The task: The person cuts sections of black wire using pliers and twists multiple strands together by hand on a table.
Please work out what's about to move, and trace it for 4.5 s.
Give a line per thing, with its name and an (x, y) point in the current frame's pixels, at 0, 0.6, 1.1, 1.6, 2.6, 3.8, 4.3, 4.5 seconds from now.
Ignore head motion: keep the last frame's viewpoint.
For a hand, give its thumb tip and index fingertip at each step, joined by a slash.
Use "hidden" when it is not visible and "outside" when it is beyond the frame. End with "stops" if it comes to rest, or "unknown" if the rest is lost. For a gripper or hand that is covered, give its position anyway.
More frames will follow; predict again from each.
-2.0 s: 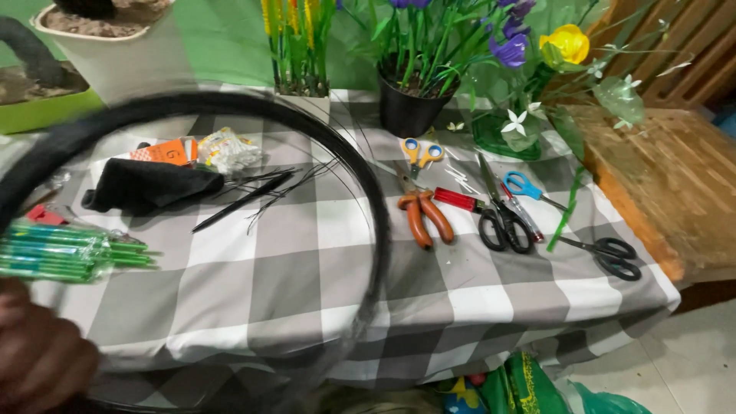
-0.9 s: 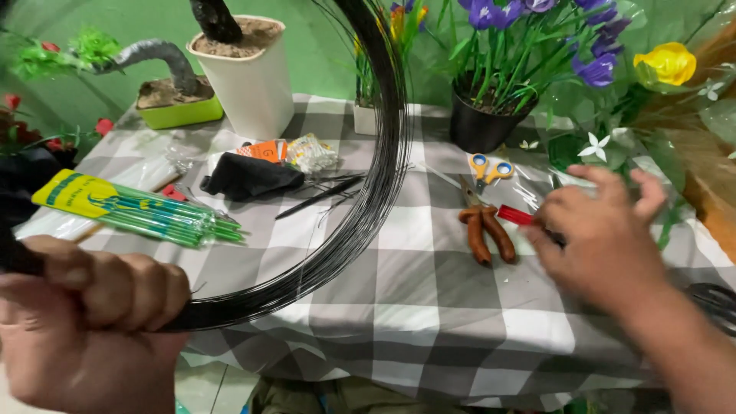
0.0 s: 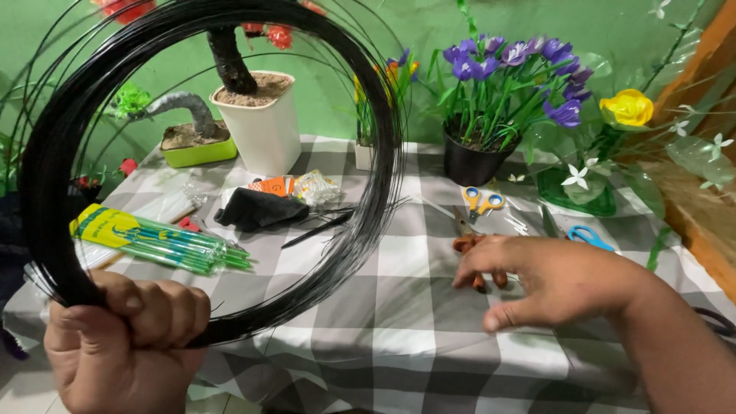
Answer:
coil of black wire: (383, 173) (388, 163) (409, 162) (409, 164) (366, 166) (426, 266) (437, 296) (439, 303)
left hand: (82, 316)/(137, 312) (130, 310)/(183, 302) (153, 317)/(205, 306) (150, 313)/(198, 304) (249, 332)/(237, 332) (197, 256)/(218, 273) (232, 278)/(256, 281) (241, 287)/(216, 328)
right hand: (492, 331)/(460, 296) (432, 268)/(427, 265) (379, 291)/(382, 277) (391, 264)/(375, 256) outside (531, 269)/(554, 289) (596, 260)/(604, 253) (588, 264)/(611, 237)

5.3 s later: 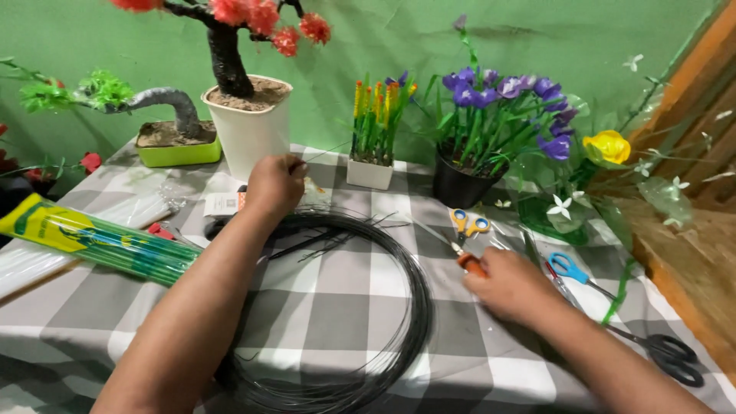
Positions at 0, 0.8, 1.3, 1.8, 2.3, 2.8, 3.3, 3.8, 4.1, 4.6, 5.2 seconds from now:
orange-handled pliers: (469, 262) (343, 179) (336, 178) (344, 186) (340, 186) (344, 186) (345, 185) (345, 186) (350, 191) (350, 189) (352, 196)
long black wire strand: (316, 155) (309, 146) (320, 153) (327, 158) (322, 151) (332, 167) (338, 171) (340, 171) (342, 174) (338, 174) (330, 170)
left hand: (305, 169)/(302, 164) (298, 144)/(301, 147) (312, 156)/(316, 157) (317, 165)/(322, 164) (310, 158)/(316, 157) (324, 173)/(328, 173) (326, 179)/(331, 177) (325, 181)/(330, 179) (329, 183)/(333, 181) (330, 178)/(328, 187) (327, 170)/(320, 182)
right hand: (465, 274)/(487, 282) (360, 211)/(361, 184) (350, 208)/(357, 184) (352, 214)/(356, 189) (351, 215)/(350, 192) (349, 215)/(351, 189) (347, 217)/(349, 192) (348, 211)/(347, 185) (344, 217)/(347, 190) (341, 209)/(348, 186) (350, 216)/(353, 188)

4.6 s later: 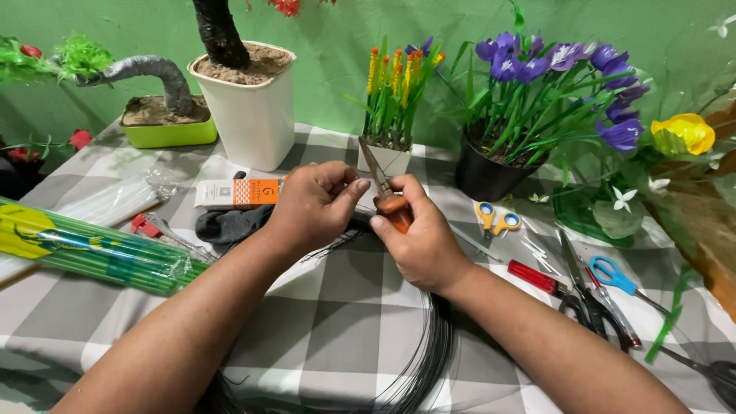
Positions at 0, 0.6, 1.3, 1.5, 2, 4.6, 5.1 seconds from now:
orange-handled pliers: (389, 201) (391, 209) (424, 180) (425, 213) (428, 241) stops
long black wire strand: (370, 178) (362, 175) (367, 181) (361, 181) (323, 132) hidden hidden
left hand: (361, 183)/(358, 194) (358, 176)/(350, 190) (366, 185)/(347, 197) (356, 185)/(350, 191) (318, 135)/(326, 137) (341, 189)/(338, 186) (326, 201)/(324, 201)
right hand: (374, 221)/(382, 192) (384, 229)/(387, 194) (416, 203)/(421, 178) (419, 229)/(425, 220) outside/(346, 340) unknown

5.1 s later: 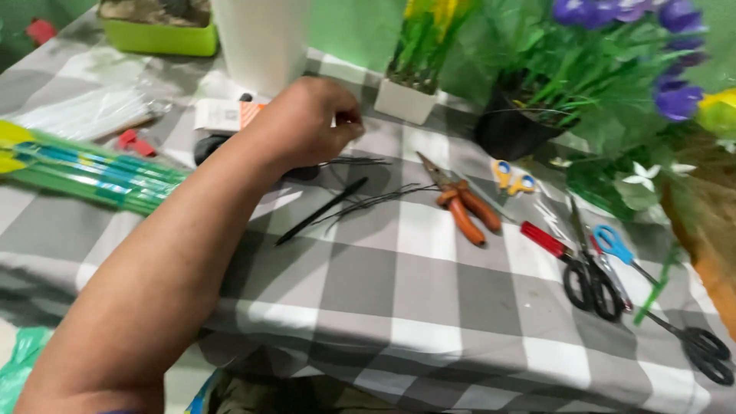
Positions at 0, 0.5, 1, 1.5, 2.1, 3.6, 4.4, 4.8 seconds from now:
long black wire strand: hidden hidden (417, 135) (416, 138) (413, 115) (459, 137) (473, 137) (466, 133)
short twisted black wire piece: hidden hidden hidden hidden hidden (453, 119) (483, 138) (478, 141)
left hand: (358, 127)/(355, 127) (381, 153)/(379, 151) (396, 185)/(394, 177) (386, 173)/(381, 177) (362, 157)/(367, 154) (448, 146)/(449, 135) (465, 165)/(465, 155) (464, 161)/(464, 156)

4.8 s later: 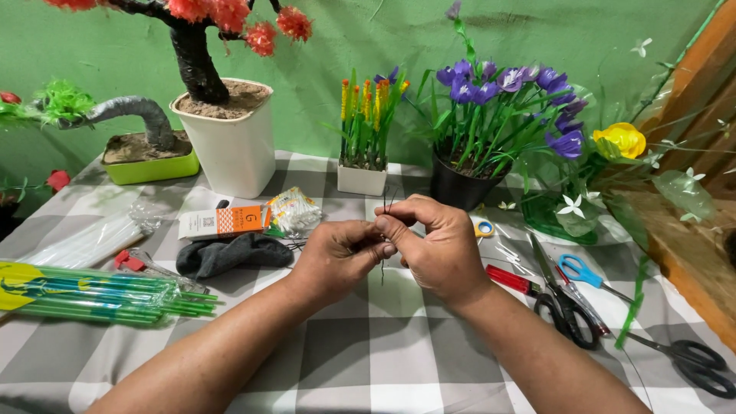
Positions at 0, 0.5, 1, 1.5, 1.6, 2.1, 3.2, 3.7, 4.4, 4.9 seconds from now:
long black wire strand: (385, 224) (382, 225) (384, 226) (386, 228) (386, 228) (357, 218) (372, 222) (366, 228) (348, 219) (317, 243)
short twisted black wire piece: (383, 236) (379, 240) (380, 245) (382, 245) (383, 243) (315, 193) hidden (340, 209) stops
left hand: (394, 245)/(393, 241) (390, 250)/(381, 260) (394, 251)/(377, 263) (391, 253)/(381, 264) (394, 253)/(383, 263) (320, 179)/(325, 186) (310, 194)/(308, 191) (365, 235)/(368, 234) (349, 205)/(350, 211) (277, 165)/(282, 171)
right hand: (380, 218)/(377, 217) (376, 216)/(372, 215) (381, 212)/(372, 209) (378, 213)/(366, 212) (380, 211)/(368, 216) (377, 232)/(366, 223) (384, 227)/(375, 228) (371, 227)/(372, 228) (368, 221)/(355, 219) (331, 248)/(320, 240)

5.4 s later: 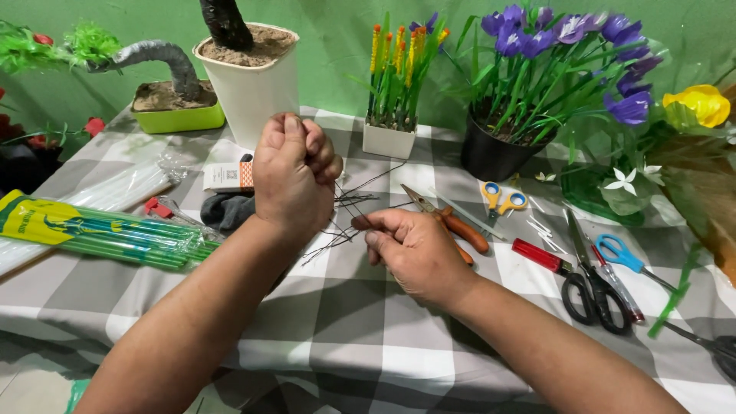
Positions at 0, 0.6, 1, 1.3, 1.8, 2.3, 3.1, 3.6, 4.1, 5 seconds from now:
long black wire strand: (354, 210) (346, 210) (351, 206) (354, 210) (388, 165) (423, 224) (440, 235) (440, 224) (446, 242) (439, 229)
left hand: (289, 115)/(294, 121) (263, 99)/(268, 111) (282, 104)/(288, 110) (317, 118)/(332, 115) (380, 158)/(391, 176) (417, 218)/(411, 244) (436, 241)/(445, 257) (431, 224)/(418, 244) (429, 241)/(433, 255) (441, 230)/(448, 247)
right hand: (368, 233)/(353, 223) (375, 247)/(371, 256) (389, 226)/(378, 217) (356, 242)/(357, 241) (438, 180)/(430, 173) (457, 190)/(451, 208) (448, 245)/(463, 239) (463, 226)/(470, 214) (454, 248)/(457, 238) (459, 226)/(444, 225)

